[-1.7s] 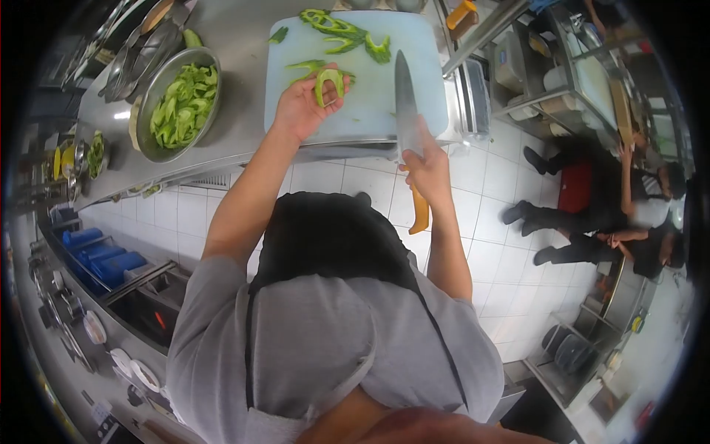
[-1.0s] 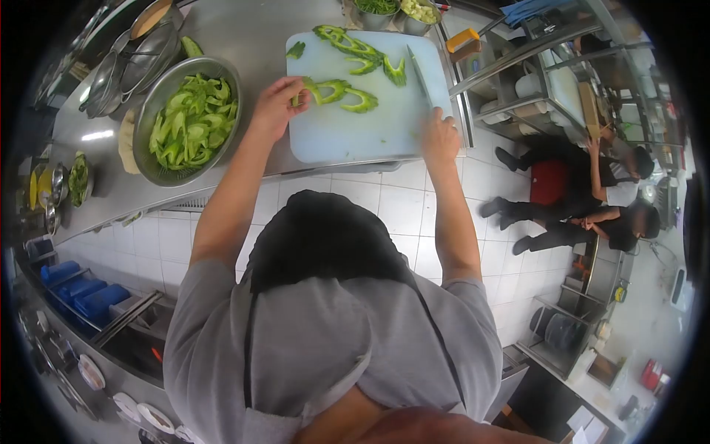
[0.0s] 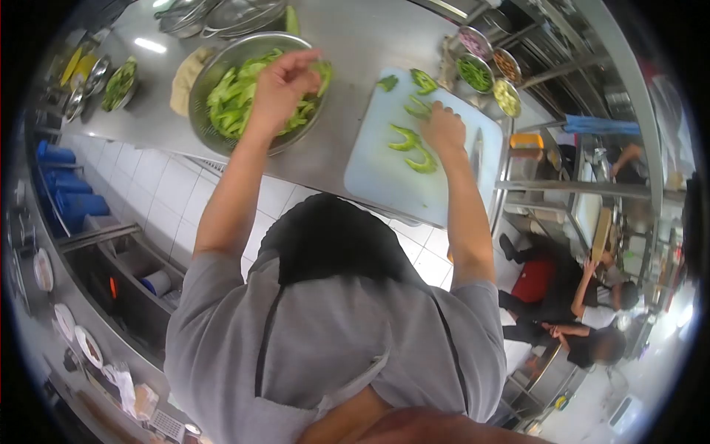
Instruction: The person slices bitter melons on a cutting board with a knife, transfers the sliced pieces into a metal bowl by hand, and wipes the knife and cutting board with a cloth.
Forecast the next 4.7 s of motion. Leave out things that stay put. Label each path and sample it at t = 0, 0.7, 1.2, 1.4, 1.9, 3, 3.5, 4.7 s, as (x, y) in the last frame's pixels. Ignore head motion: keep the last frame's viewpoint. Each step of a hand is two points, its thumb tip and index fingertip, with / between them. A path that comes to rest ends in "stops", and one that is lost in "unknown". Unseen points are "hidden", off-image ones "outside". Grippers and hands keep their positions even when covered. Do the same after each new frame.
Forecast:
bunch of bitter melon slices: (447, 112) (461, 124) (410, 89) (308, 79) hidden hidden hidden hidden
handful of loose bitter melon slices: (415, 109) (415, 109) (415, 109) (415, 109) (415, 109) (417, 125) (316, 82) hidden
left hand: (311, 73)/(317, 54) (199, 101)/(202, 81) (209, 101)/(210, 84) (213, 99)/(213, 83) (375, 93)/(384, 81) (405, 117)/(413, 106) (298, 58)/(312, 49) (260, 96)/(263, 81)
right hand: (425, 122)/(436, 105) (463, 116)/(465, 100) (414, 80)/(410, 73) (317, 69)/(320, 61) (415, 78)/(428, 63) (417, 136)/(425, 115) (320, 76)/(332, 58) (409, 151)/(416, 140)

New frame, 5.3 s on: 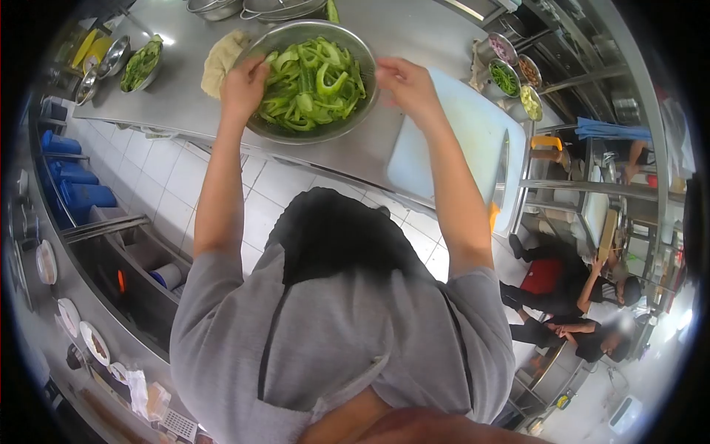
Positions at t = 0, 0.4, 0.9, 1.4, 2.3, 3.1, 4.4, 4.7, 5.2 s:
knife with orange handle: (501, 181) (501, 174) (503, 186) (510, 178) (510, 178) (508, 173) (504, 187) (518, 197) (494, 196)
bitter melon half: (332, 11) (332, 11) (332, 11) (332, 11) (332, 11) (332, 13) (398, 56) (445, 151) (448, 151)
left hand: (264, 66)/(260, 58) (288, 90)/(290, 72) (324, 89)/(321, 79) (319, 73)/(318, 54) (308, 81)/(301, 73) (329, 17)/(325, 12) (407, 54)/(422, 63) (455, 150)/(446, 147) (444, 165)/(449, 140)
right hand: (379, 73)/(380, 65) (487, 185)/(496, 175) (488, 206)/(498, 199) (501, 196)/(506, 194) (543, 197)/(546, 197) (500, 201)/(510, 191) (498, 215)/(500, 202) (505, 217)/(505, 209) (484, 206)/(491, 188)

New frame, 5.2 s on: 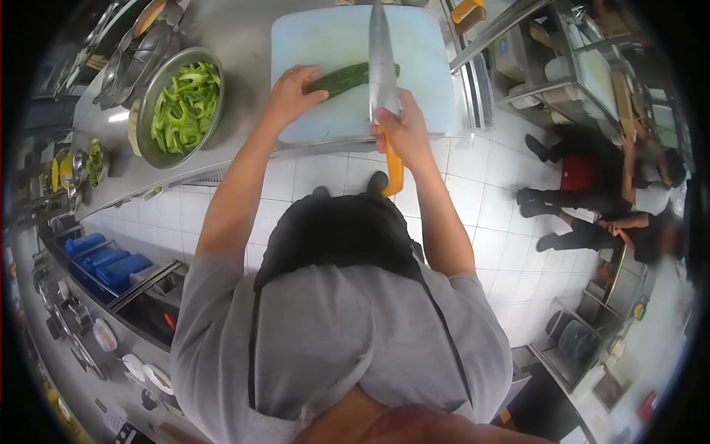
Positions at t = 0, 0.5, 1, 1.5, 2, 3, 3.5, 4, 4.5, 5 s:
knife with orange handle: (384, 94) (379, 115) (348, 108) (340, 100) (335, 111) (321, 156) (356, 118) (355, 109) (346, 128) (354, 159)
left hand: (325, 96)/(319, 70) (312, 94)/(311, 74) (306, 93)/(305, 76) (305, 92)/(308, 80) (308, 91)/(310, 81) (302, 82)/(301, 74) (316, 87)/(318, 69) (319, 90)/(320, 73) (320, 90)/(320, 74) (315, 77)/(319, 61)
right hand: (380, 113)/(387, 88) (375, 127)/(404, 94) (351, 123)/(367, 85) (342, 111)/(354, 73) (337, 120)/(346, 84) (332, 170)/(332, 130) (358, 129)/(370, 90) (355, 116)/(364, 81) (348, 137)/(357, 99) (361, 174)/(369, 135)

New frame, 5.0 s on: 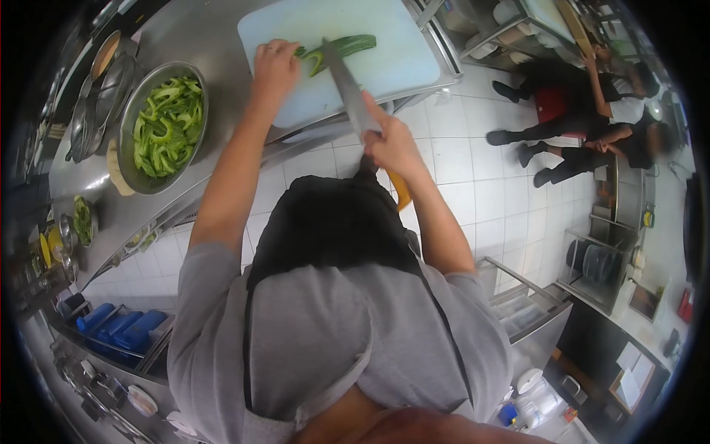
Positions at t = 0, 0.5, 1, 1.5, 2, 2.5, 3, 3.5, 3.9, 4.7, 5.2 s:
knife with orange handle: (362, 120) (361, 66) (356, 78) (348, 113) (379, 82) (368, 66) (365, 80) (369, 138) (388, 76) (373, 83) (393, 121)
bitter melon half: (342, 47) (343, 47) (344, 48) (346, 49) (351, 46) (347, 48) (350, 47) (355, 47) (355, 47) (358, 48) (361, 56)
left hand: (297, 60)/(296, 44) (320, 63)/(319, 47) (319, 62)/(318, 50) (316, 61)/(316, 49) (331, 56)/(330, 42) (331, 57)/(330, 45) (331, 57)/(330, 47) (323, 52)/(323, 39) (332, 52)/(334, 39) (343, 53)/(342, 42) (343, 50)/(345, 37)
right hand: (371, 135)/(367, 97) (363, 73)/(362, 41) (358, 85)/(357, 53) (357, 126)/(352, 91) (382, 93)/(384, 60) (370, 70)/(371, 42) (366, 89)/(369, 58) (375, 149)/(373, 112) (390, 84)/(396, 54) (376, 91)/(380, 62) (398, 134)/(399, 97)

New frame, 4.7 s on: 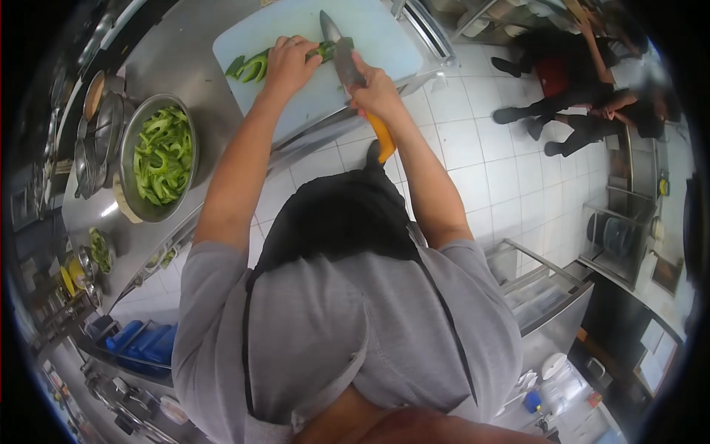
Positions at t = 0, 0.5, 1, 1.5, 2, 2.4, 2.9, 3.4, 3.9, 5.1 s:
knife with orange handle: (353, 82) (377, 119) (369, 68) (367, 79) (384, 98) (388, 47) (377, 45) (371, 32) stops
bitter melon half: (332, 49) (336, 57) (344, 54) (339, 53) (337, 59) (335, 62) (329, 66) hidden hidden hidden
handful of dark green bitter melon slices: (250, 68) (250, 68) (250, 68) (250, 68) (250, 68) (250, 68) (250, 68) (279, 64) (249, 71) (260, 66)
handful of dark green bitter melon slices: hidden hidden hidden hidden hidden hidden hidden (322, 58) (282, 61) (297, 50)
left hand: (317, 58)/(315, 46) (317, 54)/(316, 41) (335, 61)/(335, 49) (337, 60)/(334, 49) (334, 68)/(332, 50) (328, 52)/(328, 33) (322, 26)/(328, 14) (254, 42)/(262, 36) (216, 78)/(218, 69) (258, 79)/(244, 62)
right hand: (355, 91)/(355, 60) (383, 133)/(379, 94) (371, 72)/(376, 44) (370, 88)/(371, 58) (389, 116)/(391, 76) (397, 63)/(398, 43) (386, 61)/(396, 46) (327, 69)/(323, 37) (301, 61)/(284, 41) (289, 50)/(285, 42)

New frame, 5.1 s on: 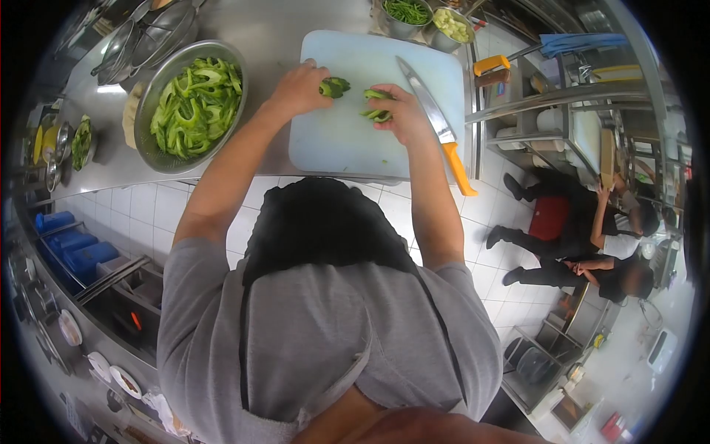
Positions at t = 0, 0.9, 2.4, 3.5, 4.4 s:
large metal bowl of sliced bitter melon: (192, 107) (192, 107) (189, 109) (225, 184) (245, 247)
handful of dark green bitter melon slices: (332, 87) (179, 94) hidden hidden hidden
left hand: (326, 104)/(324, 77) (175, 93)/(171, 85) (161, 154)/(156, 143) (206, 236)/(201, 206) (226, 304)/(214, 272)
right hand: (371, 102)/(372, 90) (226, 66)/(240, 39) (236, 76)/(227, 63) (248, 187)/(252, 141) (298, 209)/(297, 188)

